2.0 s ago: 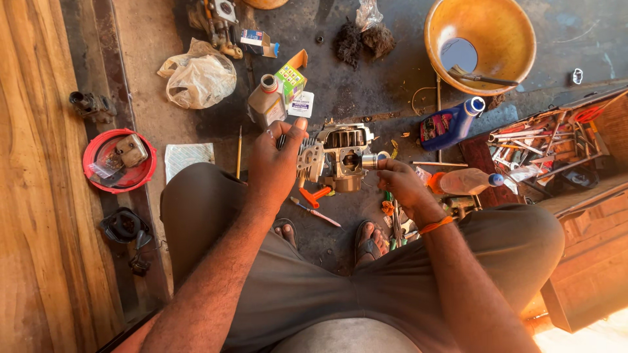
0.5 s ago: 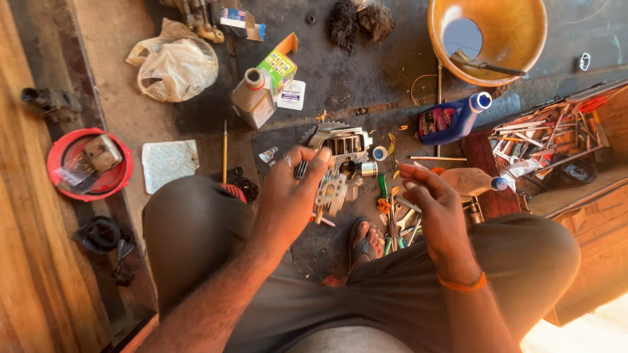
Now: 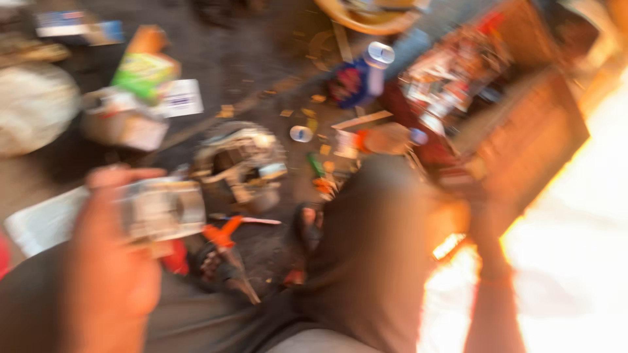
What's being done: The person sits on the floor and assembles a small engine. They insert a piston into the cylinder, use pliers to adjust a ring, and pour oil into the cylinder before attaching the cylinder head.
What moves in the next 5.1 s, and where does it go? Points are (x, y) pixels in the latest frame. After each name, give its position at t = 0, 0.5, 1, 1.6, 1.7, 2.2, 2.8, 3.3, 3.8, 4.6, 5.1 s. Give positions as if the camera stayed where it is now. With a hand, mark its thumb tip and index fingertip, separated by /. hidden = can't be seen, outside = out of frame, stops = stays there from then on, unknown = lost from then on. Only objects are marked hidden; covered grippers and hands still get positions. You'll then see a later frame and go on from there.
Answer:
finned metal engine cylinder: (162, 209) (103, 218) (125, 222) (139, 248) (157, 263) outside outside (287, 350) outside (322, 149) (304, 151)
engine crankcase with piston: (240, 167) (240, 167) (240, 167) (240, 167) (240, 167) (240, 167) (240, 167) (240, 167) (240, 167) (240, 167) (236, 155)
red-orange rag: hidden (399, 203) (415, 226) hidden hidden hidden hidden hidden hidden hidden hidden
left hand: (101, 187)/(136, 190) (64, 217)/(79, 198) (67, 197)/(92, 186) (63, 231)/(102, 220) (92, 255)/(123, 234) outside/(262, 330) outside/(196, 282) outside/(270, 334) outside (266, 201)/(245, 168) (267, 172)/(245, 141)
right hand: (440, 198)/(451, 175) (400, 210)/(415, 205) (430, 223)/(428, 224) (373, 252)/(384, 239) (394, 249)/(407, 234) outside outside/(273, 284) outside/(293, 318) outside (344, 148)/(325, 141) (315, 143)/(306, 141)

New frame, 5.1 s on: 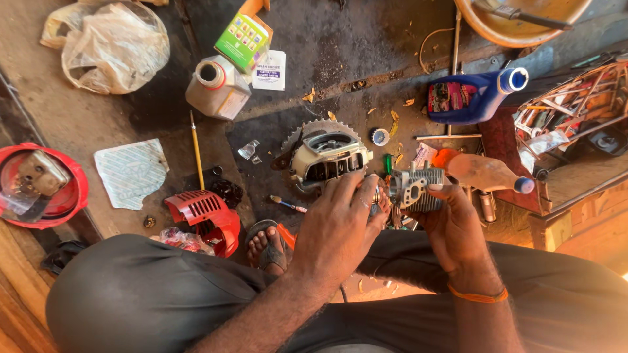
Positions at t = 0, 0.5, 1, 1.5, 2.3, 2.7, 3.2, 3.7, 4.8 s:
finned metal engine cylinder: (417, 190) (405, 185) (402, 190) (400, 194) (398, 198) (398, 198) (400, 197) (394, 195) (396, 206)
left hand: (386, 218)/(370, 176) (378, 209)/(369, 173) (378, 208)/(370, 175) (376, 215)/(366, 179) (372, 216)/(365, 185) (372, 215)/(366, 183) (375, 215)/(367, 188) (370, 217)/(364, 192) (371, 224)/(367, 196)
right hand: (436, 188)/(422, 180) (420, 185)/(405, 169) (416, 189)/(398, 174) (413, 202)/(399, 171) (411, 203)/(397, 174) (410, 204)/(396, 173) (410, 202)/(396, 171) (405, 196)/(391, 172) (406, 206)/(392, 182)

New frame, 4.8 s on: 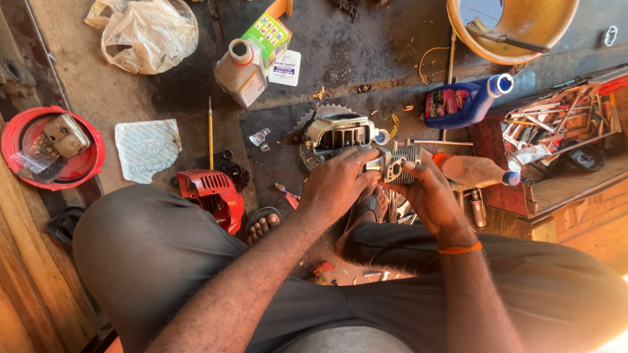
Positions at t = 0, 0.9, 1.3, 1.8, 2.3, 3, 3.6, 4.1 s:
left hand: (379, 174)/(376, 151) (374, 186)/(373, 159) (371, 186)/(374, 159) (371, 182)/(375, 162) (374, 181)/(376, 163) (374, 180)/(376, 160) (376, 179)/(376, 157) (365, 173)/(371, 151)
right hand: (410, 162)/(398, 145) (412, 168)/(400, 158) (412, 169)/(400, 157) (414, 170)/(400, 158) (413, 169)/(399, 158) (414, 168)/(400, 157) (406, 170)/(397, 155) (403, 167)/(394, 153)

